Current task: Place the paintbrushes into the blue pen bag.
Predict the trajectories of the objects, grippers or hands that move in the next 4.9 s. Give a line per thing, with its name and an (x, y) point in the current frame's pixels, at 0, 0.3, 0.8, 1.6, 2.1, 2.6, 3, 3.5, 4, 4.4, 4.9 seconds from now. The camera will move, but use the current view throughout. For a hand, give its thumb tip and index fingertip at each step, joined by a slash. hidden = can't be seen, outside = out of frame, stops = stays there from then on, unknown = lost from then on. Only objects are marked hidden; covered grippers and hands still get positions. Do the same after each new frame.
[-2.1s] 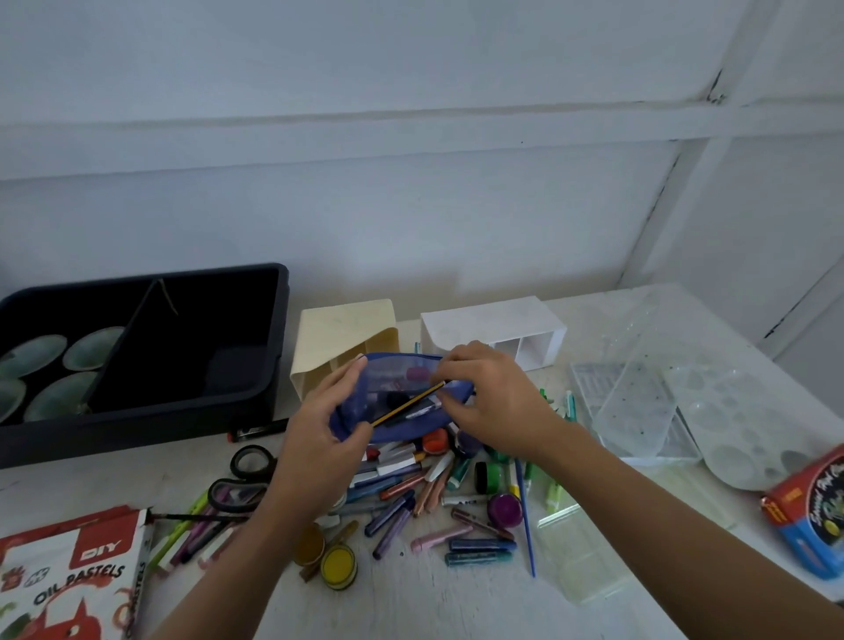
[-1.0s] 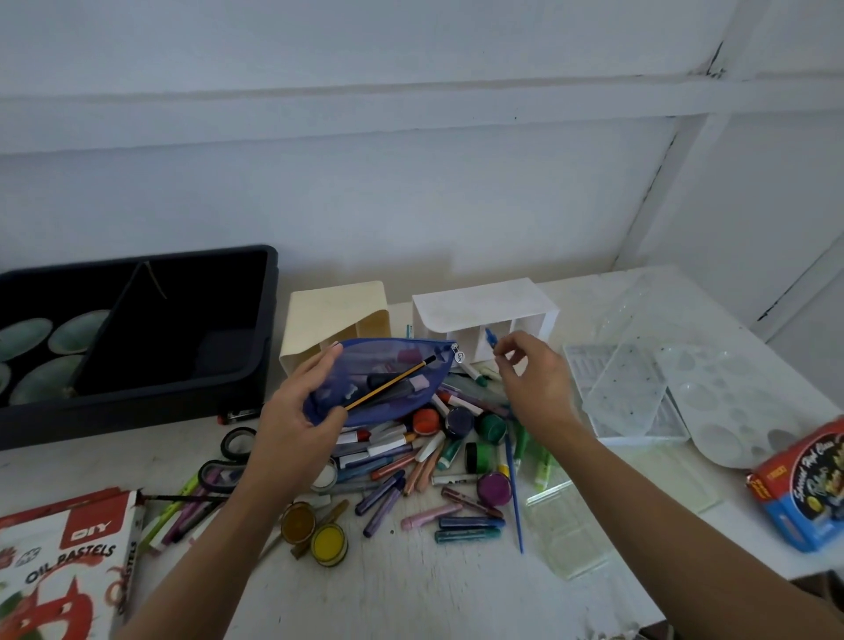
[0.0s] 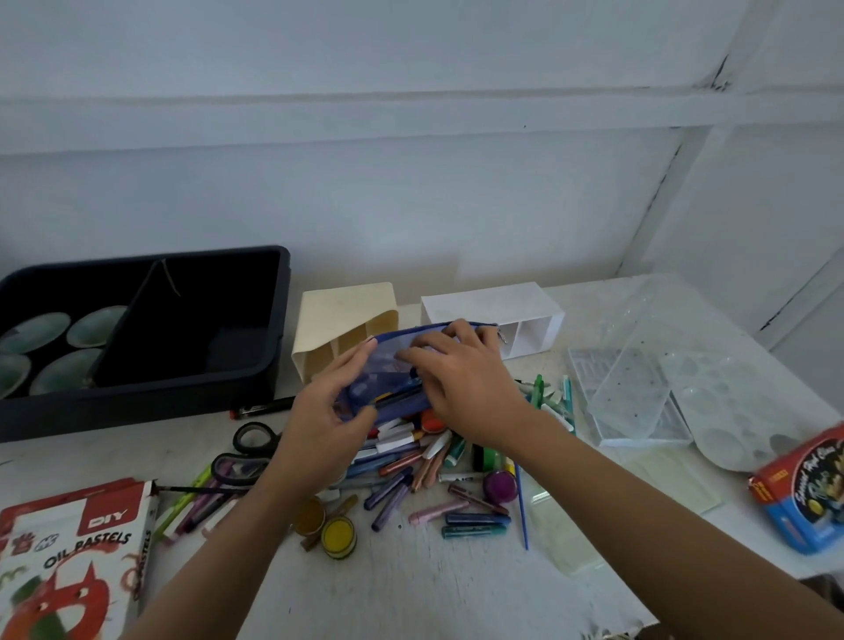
blue pen bag: (389, 372) (426, 376) (434, 375) (431, 383) (415, 377) (433, 387) (432, 386) (427, 375) (423, 381) (414, 388) (429, 388)
yellow paintbrush: (407, 396) (431, 391) (437, 388) (422, 391) (415, 401) (416, 392) (416, 392) (413, 395) (412, 394) (412, 398) (412, 401)
blue and white pen: (414, 387) (442, 386) (448, 386) (449, 386) hidden hidden hidden hidden hidden hidden hidden
green pen: (537, 393) (537, 393) (547, 405) (539, 336) (492, 361) (457, 380) (459, 376) (459, 372) (450, 380) (428, 383) (446, 382)
clear ruler: (505, 392) (505, 392) (505, 392) (505, 392) (507, 397) (509, 401) (508, 400) (527, 382) (493, 347) (438, 365) (440, 384)
left hand: (369, 407)/(371, 336) (388, 399)/(387, 338) (394, 390)/(392, 334) (389, 400)/(394, 344) (387, 399)/(390, 341) (384, 410)/(397, 358) (385, 403)/(393, 352) (381, 397)/(385, 341) (387, 403)/(395, 344) (391, 410)/(399, 347) (393, 408)/(404, 350)
right hand: (424, 369)/(403, 356) (515, 335)/(498, 330) (526, 398)/(540, 388) (525, 339)/(520, 337) (437, 377)/(419, 352) (523, 404)/(520, 402) (504, 418)/(507, 388) (551, 383)/(553, 390) (489, 357)/(490, 349) (457, 358)/(435, 354) (475, 383)/(451, 359)

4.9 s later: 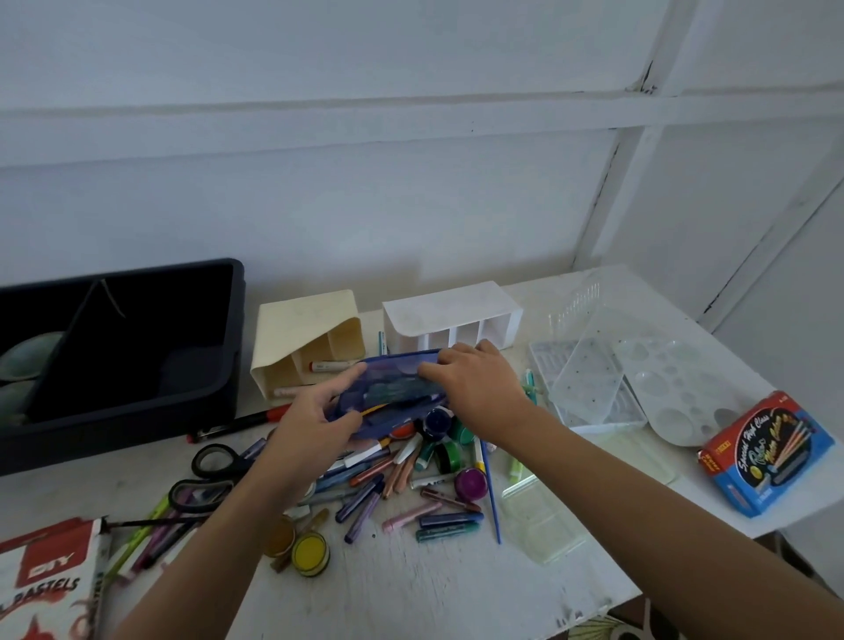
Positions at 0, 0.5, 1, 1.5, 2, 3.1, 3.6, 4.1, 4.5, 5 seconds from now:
blue pen bag: (393, 393) (408, 386) (401, 388) (392, 389) (359, 408) (352, 402) (308, 416) (240, 424) (196, 457) (214, 454)
yellow paintbrush: (377, 408) (380, 397) (380, 394) (376, 394) (359, 418) (342, 420) (284, 430) (208, 440) hidden hidden
green pen: (397, 386) (413, 382) (415, 381) (393, 383) hidden (348, 403) (304, 412) (228, 420) hidden hidden
green translucent set square: (512, 433) (512, 433) (507, 437) (455, 383) hidden (357, 417) hidden hidden hidden hidden
left hand: (358, 417)/(366, 357) (372, 391)/(390, 364) (353, 418)/(371, 364) (354, 422)/(364, 357) (344, 443)/(350, 369) (303, 434)/(317, 372) (229, 452)/(250, 390) (132, 468)/(166, 405) (86, 480)/(99, 447) (145, 477)/(149, 461)
right hand: (440, 385)/(414, 362) (488, 382)/(488, 391) (491, 445)/(503, 424) (471, 372)/(459, 370) (380, 404)/(355, 394) (395, 394)/(386, 389) (369, 354)/(371, 364) (304, 387)/(301, 383) (242, 402)/(250, 402) (239, 405)/(244, 396)

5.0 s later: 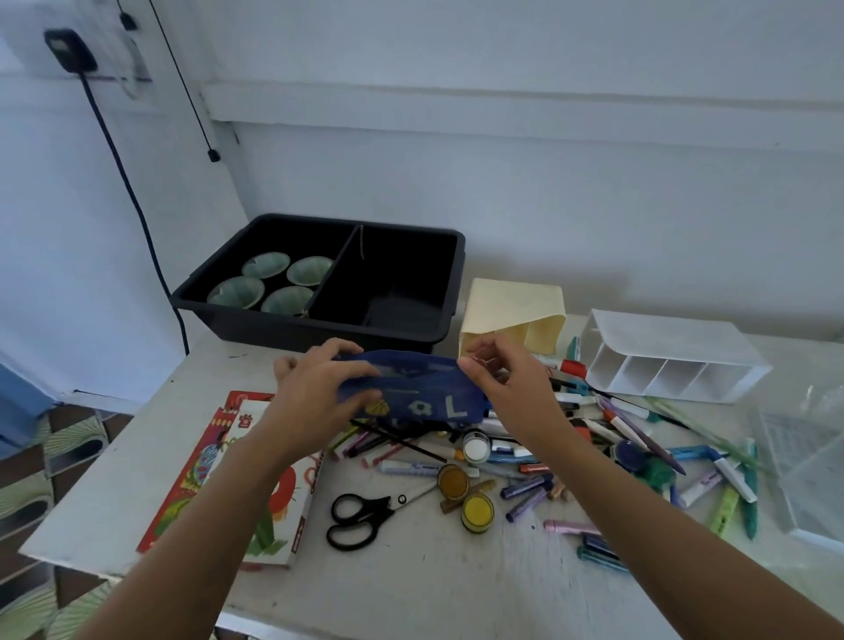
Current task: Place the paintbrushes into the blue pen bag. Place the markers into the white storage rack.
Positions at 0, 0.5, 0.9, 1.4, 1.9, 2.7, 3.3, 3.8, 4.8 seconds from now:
blue pen bag: (409, 391) (337, 362) (266, 356) (283, 368) (294, 372) stops
white storage rack: (673, 358) (673, 358) (673, 358) (673, 358) (673, 358) (673, 358) (654, 356) (684, 347) (693, 322)
left hand: (380, 388)/(382, 377) (281, 339)/(297, 327) (212, 329)/(225, 317) (229, 338)/(250, 328) (276, 337)/(291, 322) (634, 345)/(638, 328) (664, 360)/(641, 316) (677, 328)/(658, 314) (685, 288)/(684, 298)
right hand: (461, 359)/(465, 353) (376, 358)/(376, 351) (301, 340)/(293, 332) (310, 347)/(307, 340) (328, 326)/(333, 323) (709, 370)/(706, 360) (708, 367)/(731, 334) (755, 339)/(795, 300) (762, 305)/(760, 302)

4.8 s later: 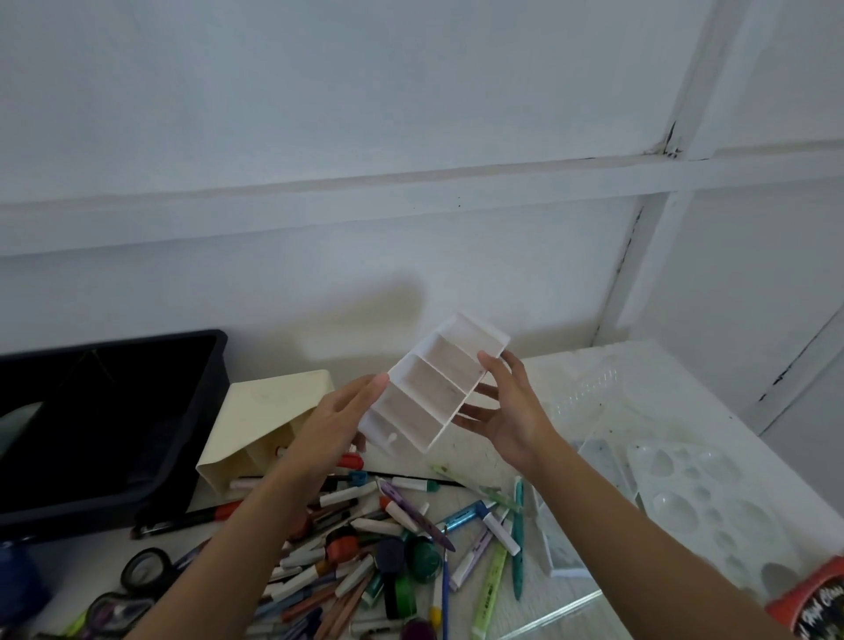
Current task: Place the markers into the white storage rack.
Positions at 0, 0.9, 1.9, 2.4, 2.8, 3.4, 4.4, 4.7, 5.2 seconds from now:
white storage rack: (433, 384) (398, 354) (401, 365) stops
cream storage rack: (261, 422) (261, 422) (261, 422) (261, 422) (261, 422) (281, 416) (277, 413) (281, 416) (278, 405)
left hand: (380, 373)/(400, 374) (395, 332)/(350, 321) (374, 360)/(386, 343) (298, 432)/(316, 434) (264, 467)/(262, 437) (271, 428)/(291, 389) (265, 396)/(254, 356) (290, 376)/(297, 333) (305, 372)/(284, 333)
right hand: (477, 357)/(487, 347) (458, 378)/(465, 380) (425, 388)/(435, 337) (432, 432)/(438, 413) (334, 448)/(334, 426) (352, 489)/(319, 462) (345, 496)/(309, 472) (332, 480)/(325, 469) (321, 436)/(333, 416)

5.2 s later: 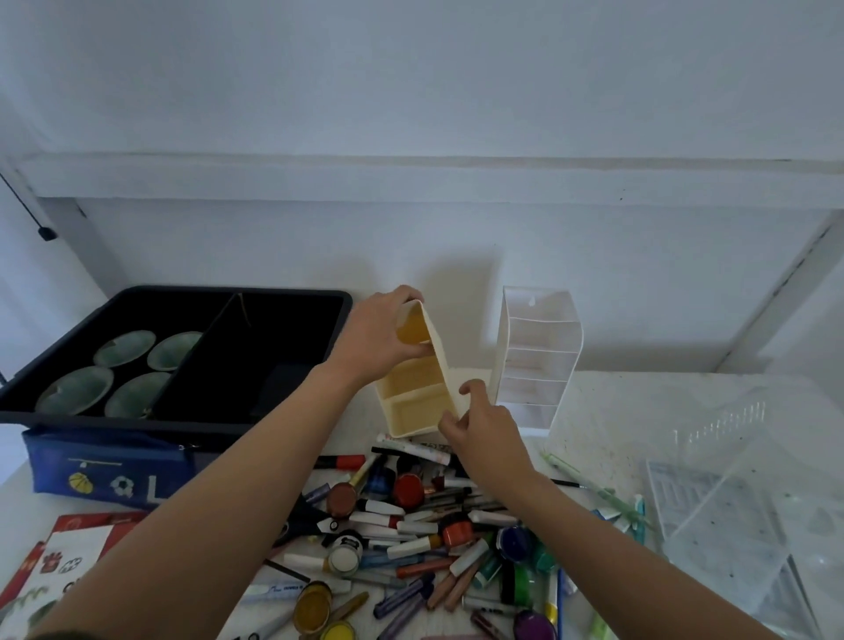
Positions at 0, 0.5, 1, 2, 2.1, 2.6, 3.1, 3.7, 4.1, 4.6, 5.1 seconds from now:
white marker with red cap: (459, 453) (459, 453) (459, 453) (459, 453) (459, 453) (459, 453) (478, 472) (475, 461) (464, 425) (441, 370) (429, 370)
left hand: (441, 346)/(423, 305) (408, 368)/(403, 330) (390, 377)/(400, 363) (386, 477)/(389, 455) (387, 482)/(389, 455) (399, 443)/(408, 414) (376, 417)/(375, 419) (393, 417)/(384, 421) (390, 418)/(389, 419) (377, 428)/(382, 410) (367, 442)/(380, 409)
right hand: (444, 411)/(455, 394) (447, 405)/(441, 420) (428, 399)/(432, 417) (481, 475)/(463, 459) (490, 483)/(471, 466) (499, 494)/(483, 475) (502, 490)/(482, 478) (504, 472)/(485, 448) (479, 435)/(471, 424) (446, 374)/(440, 363) (432, 372)/(425, 361)

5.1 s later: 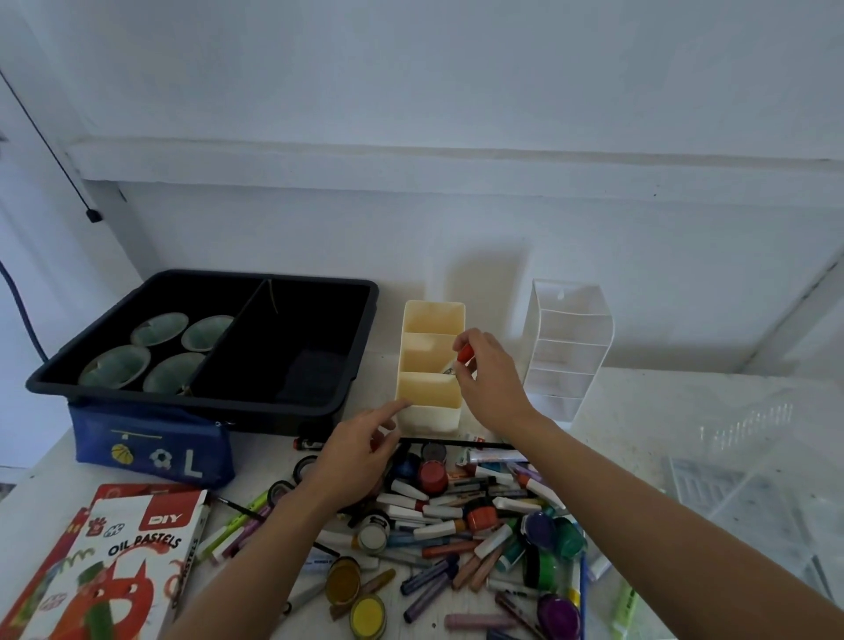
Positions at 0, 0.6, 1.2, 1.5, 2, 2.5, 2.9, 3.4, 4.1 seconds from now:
white marker with black cap: (494, 455) (494, 455) (494, 455) (496, 453) (497, 430) (472, 395) (451, 346) (446, 354) (442, 364)
left hand: (395, 427)/(408, 395) (395, 449)/(404, 436) (435, 480)/(438, 446) (428, 483)/(427, 452) (429, 483)/(424, 458) (421, 443)/(419, 431) (425, 408)/(423, 380) (418, 419)/(423, 394) (386, 442)/(396, 435)
right hand: (461, 360)/(454, 350) (481, 409)/(470, 377) (503, 456)/(491, 441) (503, 449)/(495, 444) (488, 403)/(480, 401) (479, 406)/(463, 379) (454, 349)/(445, 334) (435, 351)/(437, 337) (469, 409)/(461, 397)

